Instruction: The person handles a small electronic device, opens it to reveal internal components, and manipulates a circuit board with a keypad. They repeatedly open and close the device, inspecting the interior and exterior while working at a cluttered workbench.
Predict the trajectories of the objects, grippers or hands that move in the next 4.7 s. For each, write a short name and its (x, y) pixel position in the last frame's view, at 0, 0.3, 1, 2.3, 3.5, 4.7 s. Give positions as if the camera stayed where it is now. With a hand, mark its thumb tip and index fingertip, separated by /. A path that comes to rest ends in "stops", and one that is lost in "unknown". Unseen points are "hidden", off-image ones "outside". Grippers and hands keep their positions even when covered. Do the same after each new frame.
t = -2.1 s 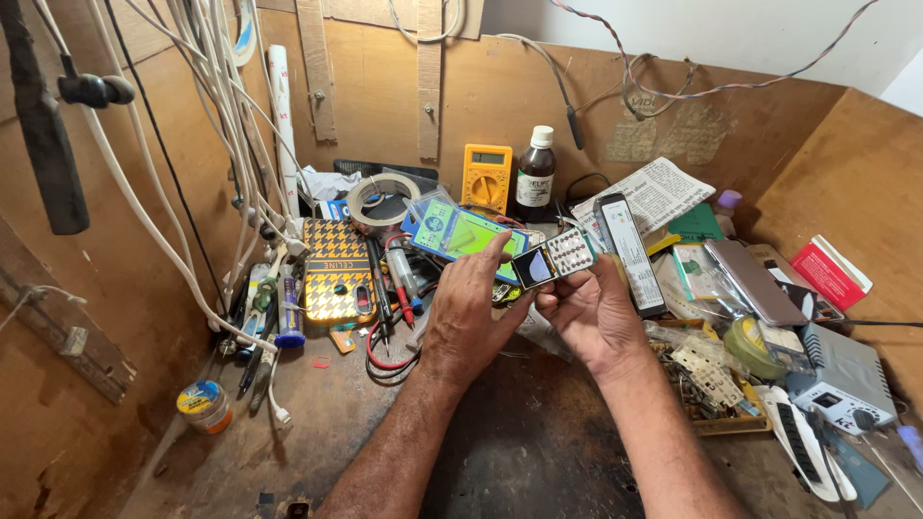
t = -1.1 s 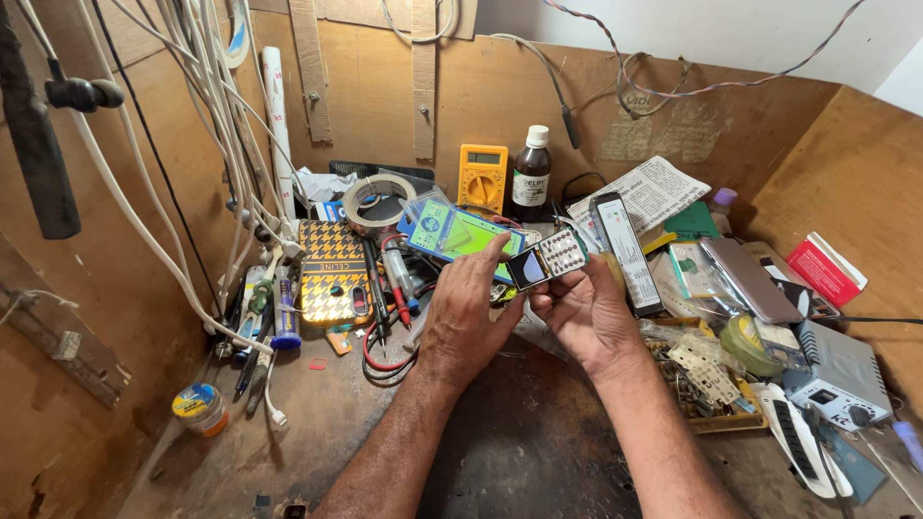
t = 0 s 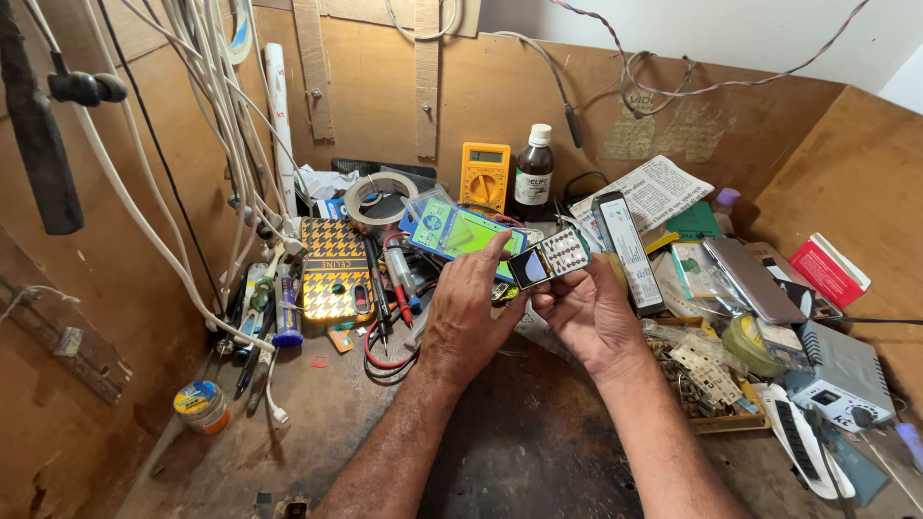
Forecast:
green phone circuit board with white keypad: (554, 257) (554, 257) (546, 261) (534, 264) (516, 263) (523, 270)
small phone LCD screen: (529, 267) (529, 267) (522, 269) (511, 277) (521, 287) (526, 289)
left hand: (525, 297)/(505, 229) (525, 297)/(505, 229) (537, 295)/(507, 230) (524, 291)/(509, 247) (510, 282)/(516, 262) (520, 289)/(523, 267)
right hand: (590, 251)/(553, 247) (591, 252)/(554, 247) (589, 258)/(550, 248) (572, 247)/(531, 247) (525, 276)/(526, 259) (527, 278)/(535, 254)

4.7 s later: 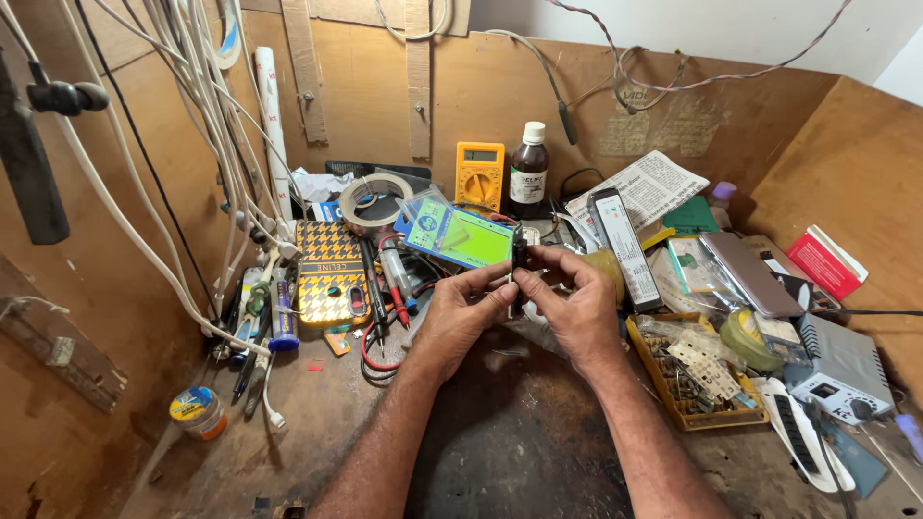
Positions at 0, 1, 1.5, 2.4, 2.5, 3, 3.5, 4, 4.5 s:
green phone circuit board with white keypad: (516, 270) (515, 270) (484, 269) (389, 249) (387, 247) (391, 261) stops
small phone LCD screen: (519, 288) (528, 284) (571, 272) (582, 272) (583, 272) (581, 276) (629, 266) stops
left hand: (513, 289)/(516, 266) (508, 284)/(517, 264) (491, 275)/(498, 267) (383, 264)/(371, 237) (382, 267)/(366, 238) (505, 303)/(505, 295) (519, 320)/(525, 306) (546, 347)/(542, 323) (521, 295)/(520, 293)
right hand: (521, 277)/(528, 253) (527, 276)/(535, 252) (573, 248)/(562, 245) (561, 249)/(554, 267) (565, 250)/(556, 269) (558, 249)/(561, 267) (619, 246)/(605, 242) (607, 247)/(604, 241) (612, 250)/(608, 241)

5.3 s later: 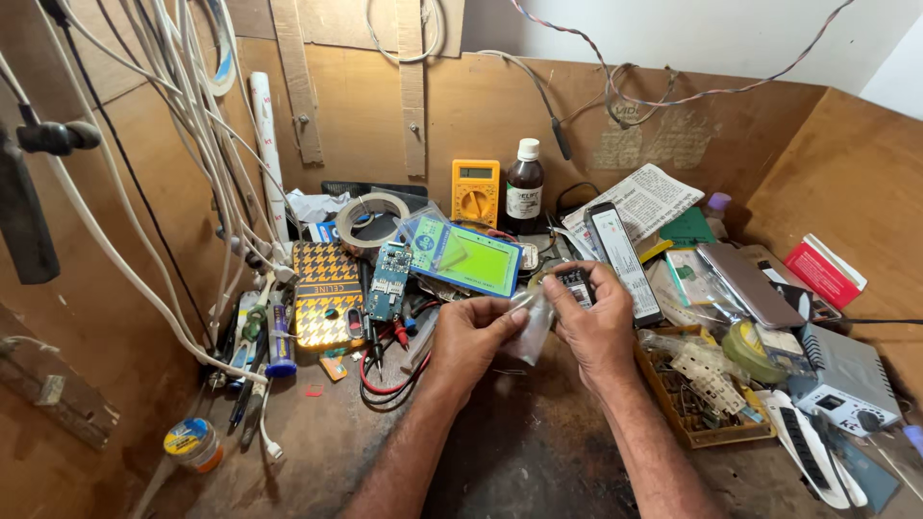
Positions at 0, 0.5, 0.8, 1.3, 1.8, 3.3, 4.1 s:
small phone LCD screen: (577, 287) (603, 282) (588, 291) (567, 298) (594, 277) (551, 273) (537, 288)
small clear plastic bag: (529, 326) (517, 312) (515, 314) (514, 319) (501, 316) (513, 323) (510, 326)
left hand: (523, 313)/(523, 309) (521, 312)/(511, 315) (518, 312)/(491, 277) (524, 316)/(504, 279) (514, 311)/(505, 285) (519, 320)/(513, 299) (522, 317)/(515, 300)
right hand: (549, 279)/(557, 274) (580, 262)/(575, 260) (570, 264)/(556, 268) (534, 291)/(532, 280) (571, 260)/(565, 260) (559, 274)/(569, 254) (552, 278)/(559, 267)

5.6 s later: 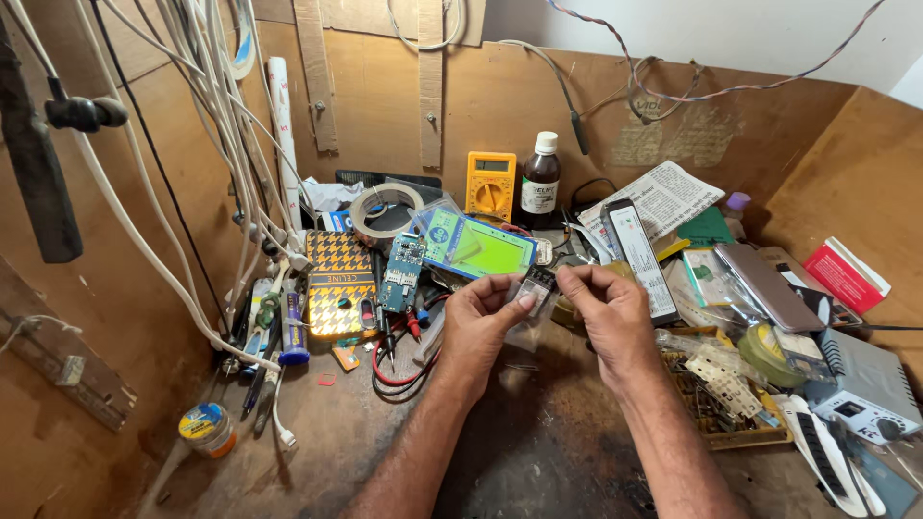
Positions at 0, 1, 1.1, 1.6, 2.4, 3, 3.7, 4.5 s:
small phone LCD screen: (534, 293) (526, 297) (529, 301) (540, 306) (537, 309) (532, 301) (614, 268) (718, 282)
small clear plastic bag: (529, 307) (528, 289) (530, 288) (542, 290) (537, 305) (530, 298) (608, 262) (714, 277)
left hand: (530, 298)/(527, 280) (502, 270)/(514, 262) (505, 269)/(513, 261) (524, 289)/(525, 285) (513, 288)/(518, 281) (518, 285)/(518, 282) (514, 284)/(511, 278) (473, 270)/(471, 245)
right hand: (563, 276)/(557, 279) (523, 310)/(525, 293) (533, 297)/(534, 288) (545, 291)/(544, 278) (536, 291)/(530, 285) (534, 295)/(541, 281) (621, 259)/(624, 254) (724, 285)/(741, 279)

